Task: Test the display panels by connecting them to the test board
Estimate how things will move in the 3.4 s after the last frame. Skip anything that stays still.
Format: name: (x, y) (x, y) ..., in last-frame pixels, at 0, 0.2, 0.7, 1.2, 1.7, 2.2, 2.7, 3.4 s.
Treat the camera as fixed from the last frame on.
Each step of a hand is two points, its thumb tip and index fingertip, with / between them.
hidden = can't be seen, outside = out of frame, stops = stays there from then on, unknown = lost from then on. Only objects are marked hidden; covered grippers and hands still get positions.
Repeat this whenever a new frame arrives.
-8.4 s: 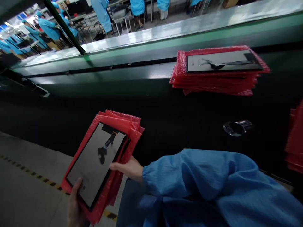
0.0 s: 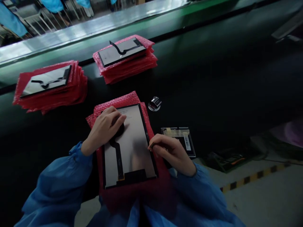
display panel with black flex cable: (128, 145) (132, 145) (139, 141) (150, 135) (149, 134) (154, 132) (159, 130) (167, 128)
test board with orange ribbon cable: (178, 141) (183, 140) (191, 138) (197, 135) (205, 133) (212, 130) (220, 127) (230, 125)
left hand: (127, 115)/(126, 122) (114, 98)/(122, 130) (127, 127)/(117, 143) (146, 123)/(150, 150) (162, 136)/(162, 138) (166, 134)/(165, 137) (171, 134)/(174, 137) (168, 127)/(168, 130)
right hand: (152, 145)/(149, 149) (156, 140)/(152, 145) (160, 136)/(155, 142) (163, 136)/(159, 141) (167, 136)/(165, 141) (173, 134)/(170, 139) (177, 134)/(176, 138) (188, 129)/(184, 130)

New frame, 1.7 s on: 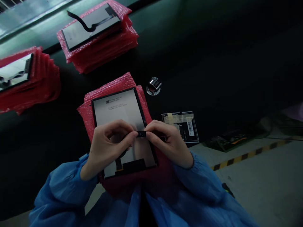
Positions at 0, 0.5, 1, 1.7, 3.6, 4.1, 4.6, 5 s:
display panel with black flex cable: (123, 131) (130, 128) (135, 126) (145, 123) hidden (156, 121) (166, 116) (175, 112)
test board with orange ribbon cable: (181, 128) (189, 125) (199, 121) (213, 118) (206, 114) (231, 104) (252, 94) (252, 94)
left hand: (137, 133)/(136, 135) (142, 130)/(140, 133) (148, 129)/(152, 133) (146, 122)/(147, 124) unknown
right hand: (144, 132)/(143, 137) (150, 129)/(149, 134) (155, 128)/(155, 133) (168, 122)/(165, 123) (212, 102)/(206, 101) (222, 110)/(223, 93) (212, 119)/(196, 104) (213, 96)/(198, 93)

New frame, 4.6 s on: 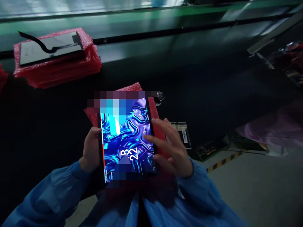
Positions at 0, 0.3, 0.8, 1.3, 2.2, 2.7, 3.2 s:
display panel with black flex cable: (126, 140) (132, 137) (136, 134) (144, 133) (157, 130) (165, 137) (174, 141)
clear protective film: hidden hidden hidden (149, 110) (162, 130) (174, 137) (148, 112)
right hand: (153, 151)/(144, 134) (157, 128)/(148, 123) (169, 108)/(163, 98) (157, 115)/(162, 120) (209, 157)/(216, 157) (267, 189)/(266, 180) (183, 108)/(185, 78)

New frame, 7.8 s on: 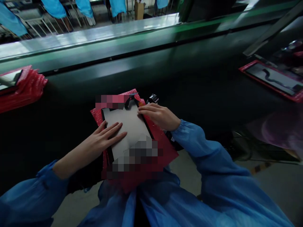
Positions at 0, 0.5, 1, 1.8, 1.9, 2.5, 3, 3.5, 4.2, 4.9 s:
display panel with black flex cable: (129, 134) (128, 136) (128, 134) (130, 136) (130, 135) (130, 132) (130, 132) (127, 132) (125, 129) (121, 131)
red bubble-wrap sleeve: (140, 154) (140, 154) (140, 154) (140, 154) (140, 154) (140, 154) (140, 154) (132, 149) (128, 141) (121, 141)
test board with orange ribbon cable: hidden hidden (171, 130) (171, 138) (171, 137) (165, 129) (165, 129) (165, 129) (165, 129) (167, 122)
left hand: (106, 138)/(126, 132) (135, 116)/(141, 104) (136, 112)/(140, 100) (142, 124)/(142, 126) (142, 125)/(141, 126) (111, 169)/(108, 184) (114, 176)/(113, 189) (125, 169)/(127, 181) (94, 153)/(95, 162) (102, 125)/(101, 126)
right hand: (147, 113)/(136, 112) (131, 101)/(129, 88) (148, 111)/(149, 113) (145, 123)/(144, 125) (144, 125)/(144, 126) (152, 95)/(154, 93) (155, 93)/(157, 91) (114, 160)/(110, 157) (154, 132)/(147, 128) (164, 124)/(159, 124)

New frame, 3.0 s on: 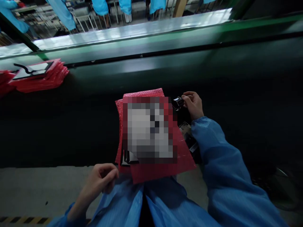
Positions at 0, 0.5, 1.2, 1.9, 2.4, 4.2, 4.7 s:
display panel with black flex cable: (149, 129) (146, 129) (143, 126) (137, 127) hidden (124, 106) (124, 106)
red bubble-wrap sleeve: (156, 145) (148, 147) (144, 138) (135, 136) hidden (123, 108) (123, 108)
test board with orange ribbon cable: (188, 139) (188, 139) (188, 139) (191, 130) (184, 131) (194, 137) (198, 130)
display panel with black flex cable: hidden hidden hidden (167, 136) (167, 136) (147, 123) (148, 123)
left hand: (123, 167)/(120, 179) (135, 164)/(134, 176) (110, 140)/(109, 148) (121, 116)/(120, 118) unknown
right hand: (182, 95)/(184, 94) (127, 152)/(123, 148) (176, 136)/(169, 130) (186, 131)/(181, 130) (174, 113)/(173, 107) (189, 147)/(189, 120) (179, 127)/(180, 133)

